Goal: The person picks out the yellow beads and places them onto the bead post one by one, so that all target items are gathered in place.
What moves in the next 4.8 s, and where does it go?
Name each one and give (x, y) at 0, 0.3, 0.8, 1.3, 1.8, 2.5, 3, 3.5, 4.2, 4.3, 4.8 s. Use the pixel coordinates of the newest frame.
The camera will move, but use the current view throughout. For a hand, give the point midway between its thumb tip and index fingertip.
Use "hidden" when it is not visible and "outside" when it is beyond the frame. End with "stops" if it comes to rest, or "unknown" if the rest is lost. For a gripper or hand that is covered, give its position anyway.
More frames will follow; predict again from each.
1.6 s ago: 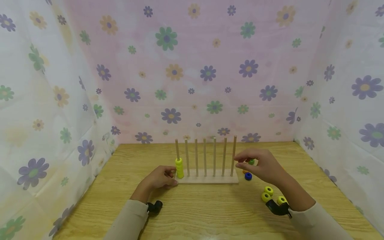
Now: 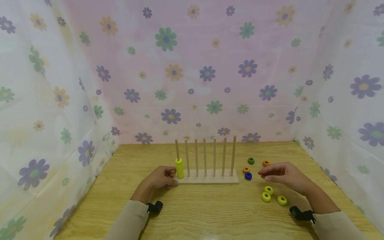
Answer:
yellow bead: (268, 191) (268, 191) (268, 191) (268, 191) (268, 190) (267, 188) (264, 183) (259, 178) (251, 173) (251, 172) (245, 169)
right hand: (268, 176) (272, 181) (273, 188) (273, 189) (272, 189) (273, 187) (269, 182) (264, 177) (256, 173) (255, 172) (250, 169)

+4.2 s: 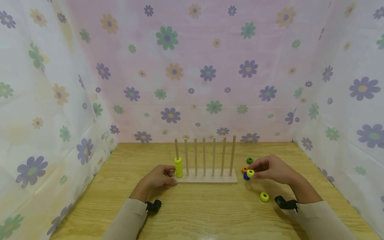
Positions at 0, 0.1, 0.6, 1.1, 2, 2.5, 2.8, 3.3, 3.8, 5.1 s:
yellow bead: (250, 173) (250, 172) (244, 168) (239, 164) (231, 158) (226, 156) (223, 154) (216, 152) (212, 150) (196, 144)
right hand: (255, 173) (254, 172) (249, 169) (243, 165) (236, 159) (230, 157) (227, 155) (220, 153) (216, 152) (199, 146)

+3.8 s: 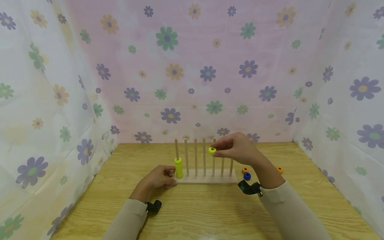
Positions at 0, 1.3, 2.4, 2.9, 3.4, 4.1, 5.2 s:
yellow bead: (212, 151) (196, 145) (179, 137) (177, 136) (176, 136) (176, 137) (178, 156)
right hand: (216, 152) (199, 146) (182, 137) stops

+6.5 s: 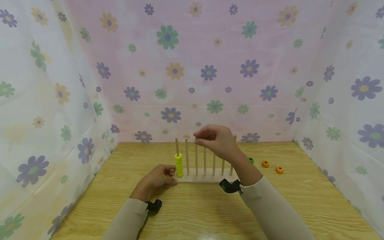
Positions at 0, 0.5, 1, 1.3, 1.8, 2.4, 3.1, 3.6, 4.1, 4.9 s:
right hand: (198, 140) (207, 147) (213, 152) (218, 156) (223, 160) (234, 168) (257, 181) (275, 189) (283, 198) (280, 195)

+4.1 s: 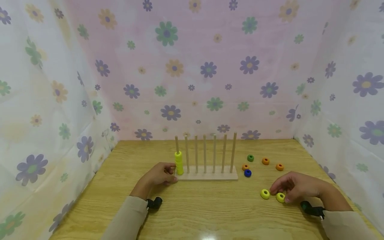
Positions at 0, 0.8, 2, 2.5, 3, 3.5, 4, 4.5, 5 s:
yellow bead: (281, 197) (277, 193) (275, 189) (273, 178) (266, 169) (258, 162) (250, 155) (240, 150) (231, 146)
right hand: (283, 196) (280, 193) (280, 188) (277, 178) (270, 168) (263, 162) (254, 156) (244, 152) (235, 148)

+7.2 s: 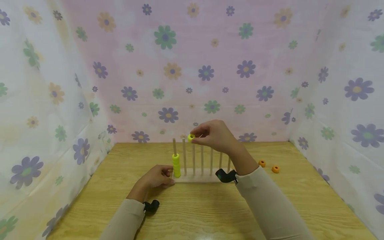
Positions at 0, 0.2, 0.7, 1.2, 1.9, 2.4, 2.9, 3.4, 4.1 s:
yellow bead: (191, 138) (188, 137) (182, 134) (176, 136) (173, 136) (173, 137) (173, 139) (173, 139) (175, 153)
right hand: (194, 139) (191, 138) (184, 136) (180, 137) (176, 137) stops

